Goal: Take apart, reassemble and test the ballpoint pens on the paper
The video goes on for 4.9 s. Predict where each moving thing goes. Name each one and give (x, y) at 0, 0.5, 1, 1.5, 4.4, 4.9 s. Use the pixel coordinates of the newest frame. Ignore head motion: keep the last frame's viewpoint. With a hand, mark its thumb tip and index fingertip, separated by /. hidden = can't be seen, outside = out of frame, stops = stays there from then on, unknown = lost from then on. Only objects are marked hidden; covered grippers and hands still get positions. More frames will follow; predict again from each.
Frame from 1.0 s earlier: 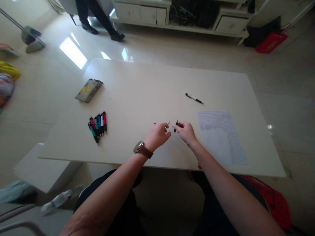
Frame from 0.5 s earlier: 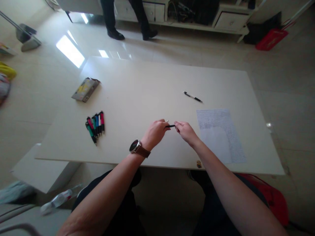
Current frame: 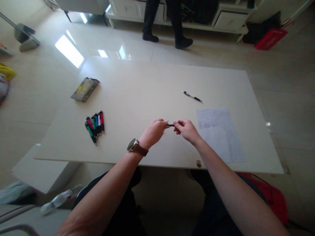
black pen grip section: (171, 125) (171, 126) (173, 132) hidden (171, 130) (171, 130)
left hand: (169, 126)/(169, 130) (168, 124)/(170, 131) (170, 135)/(173, 131) (174, 134)/(175, 128) unknown
right hand: (173, 121)/(174, 126) (176, 122)/(178, 120) (178, 126)/(175, 125) (174, 131)/(173, 122) unknown

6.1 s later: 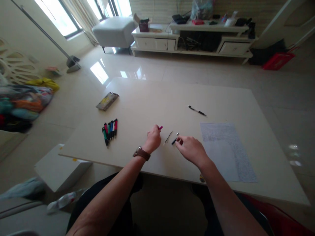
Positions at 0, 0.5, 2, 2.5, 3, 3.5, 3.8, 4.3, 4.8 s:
purple ballpoint pen (upper barrel): (160, 128) (162, 140) (171, 131) (160, 128) (159, 126) hidden hidden hidden (170, 134)
thin pen ink refill: (169, 136) (169, 136) (178, 127) (164, 120) (162, 120) (173, 130) (176, 131) (176, 131) (172, 132)
left hand: (158, 132)/(160, 132) (164, 143)/(163, 142) (171, 134)/(171, 138) (161, 126)/(164, 126) (158, 126)/(160, 128) (169, 134)/(171, 136) (171, 134)/(173, 136) (170, 135)/(172, 137) (170, 138)/(171, 134)
right hand: (177, 143)/(177, 145) (177, 142)/(176, 144) (172, 127)/(171, 128) (168, 139)/(171, 139) (163, 135)/(163, 136) (182, 125)/(185, 124) (181, 126)/(184, 125) (182, 126)/(185, 125) (174, 138)/(175, 128)

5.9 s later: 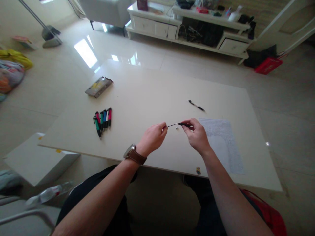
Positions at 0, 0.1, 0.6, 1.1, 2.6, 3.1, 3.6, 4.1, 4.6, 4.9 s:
black pen grip section: (185, 125) (185, 125) (180, 130) (175, 133) (170, 124) (176, 127) (174, 129) stops
silver pen tip cone: (177, 128) (177, 128) hidden hidden (182, 123) (182, 126) (180, 128) stops
left hand: (167, 128)/(166, 134) (167, 128)/(167, 134) (168, 135)/(168, 134) (171, 136)/(171, 133) (166, 127)/(168, 127) (172, 130)/(172, 131) (168, 131)/(169, 132) stops
right hand: (182, 125)/(181, 124) (182, 126)/(181, 125) (176, 131)/(177, 128) (172, 134)/(172, 132) (180, 123)/(184, 117) (181, 127)/(184, 121) (180, 125)/(182, 128) (180, 126)/(180, 129) (179, 126)/(181, 134) (178, 125)/(180, 132)

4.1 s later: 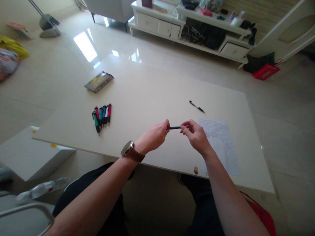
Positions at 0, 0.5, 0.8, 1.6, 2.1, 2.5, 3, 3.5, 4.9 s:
purple ballpoint pen (upper barrel): (170, 128) (169, 129) (169, 129) (169, 130) (169, 134) (192, 129) (227, 139) (232, 141) (203, 134)
black pen grip section: (175, 128) (175, 129) (174, 128) (175, 130) (174, 135) (187, 123) (215, 145) (219, 148) (191, 140)
silver pen tip cone: (181, 127) (181, 129) (180, 128) hidden hidden (184, 118) (211, 147) (214, 149) (187, 143)
scribbled sheet of paper: (218, 146) (218, 146) (218, 146) (218, 146) (218, 146) (218, 146) (216, 150) (211, 150) (182, 139)
left hand: (170, 130)/(170, 130) (170, 131)/(170, 131) (170, 131)/(170, 131) (170, 131)/(169, 133) (169, 134)/(171, 135) (178, 134)/(183, 126) (202, 179)/(208, 172) (204, 172)/(209, 169) (177, 166)/(185, 151)
right hand: (181, 126)/(181, 129) (180, 126)/(182, 133) (180, 124)/(180, 132) (179, 125)/(182, 134) (178, 134)/(173, 133) (189, 132)/(190, 121) (243, 127)/(230, 139) (248, 130)/(230, 131) (220, 121)/(204, 127)

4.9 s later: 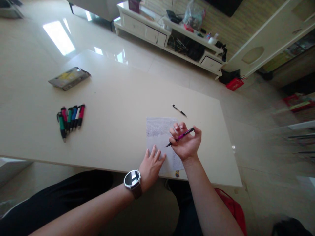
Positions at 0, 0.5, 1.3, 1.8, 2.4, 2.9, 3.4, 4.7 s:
purple ballpoint pen (upper barrel): (181, 137) (182, 137) (181, 137) (181, 138) (181, 138) (181, 138) (173, 136) (173, 140)
black pen grip section: (170, 144) (171, 144) (171, 144) (170, 145) (170, 145) (170, 145) (163, 137) (165, 143)
silver pen tip cone: (166, 146) (167, 147) (167, 147) (166, 148) (166, 147) (166, 147) (159, 137) hidden
scribbled sheet of paper: (164, 143) (165, 144) (165, 144) (165, 144) (165, 144) (164, 145) (160, 152) (160, 154)
left hand: (158, 171)/(166, 155) (158, 171)/(166, 155) (159, 171)/(166, 155) (158, 171)/(166, 155) (158, 170)/(166, 155) (159, 169)/(167, 155) (160, 172)/(168, 165) (160, 173)/(170, 165)
right hand: (195, 124)/(182, 130) (195, 125)/(185, 132) (194, 125)/(185, 133) (194, 126)/(186, 133) (194, 126)/(186, 134) (195, 125)/(187, 134) (174, 125)/(164, 133) (163, 133)/(162, 137)

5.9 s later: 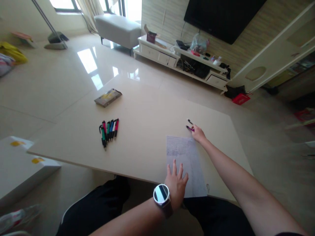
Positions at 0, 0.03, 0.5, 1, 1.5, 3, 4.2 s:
scribbled sheet of paper: (186, 165) (186, 165) (185, 166) (194, 154) stops
green ballpoint pen: (103, 136) (103, 136) (103, 136) (102, 131) hidden (171, 152) (176, 152)
left hand: (186, 190)/(188, 173) (185, 189)/(188, 173) (177, 180)/(179, 167) (114, 142)/(107, 140) (108, 145)/(105, 144) (179, 154)/(175, 156) (175, 155)/(175, 153)
right hand: (193, 131)/(191, 129) (193, 130)/(191, 128) (181, 150)/(182, 143) (183, 163)/(180, 154) (180, 163)/(178, 156) (177, 150)/(177, 158) (183, 149)/(180, 158)

